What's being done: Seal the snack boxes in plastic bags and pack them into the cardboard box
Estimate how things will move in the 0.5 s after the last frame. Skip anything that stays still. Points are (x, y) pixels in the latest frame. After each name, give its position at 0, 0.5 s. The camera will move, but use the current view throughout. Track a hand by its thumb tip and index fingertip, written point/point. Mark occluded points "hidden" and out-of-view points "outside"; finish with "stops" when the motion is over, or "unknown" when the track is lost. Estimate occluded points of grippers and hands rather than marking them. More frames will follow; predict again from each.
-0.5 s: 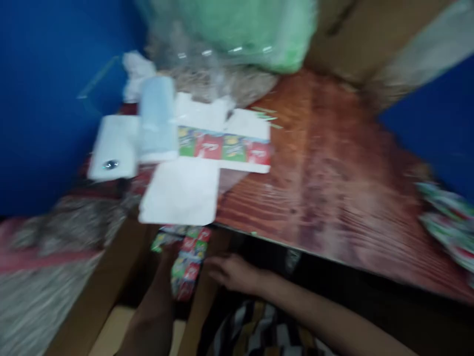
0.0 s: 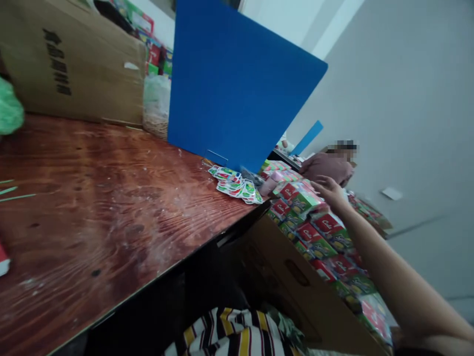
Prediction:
right hand: (311, 183)/(314, 181) (316, 191)/(321, 199)

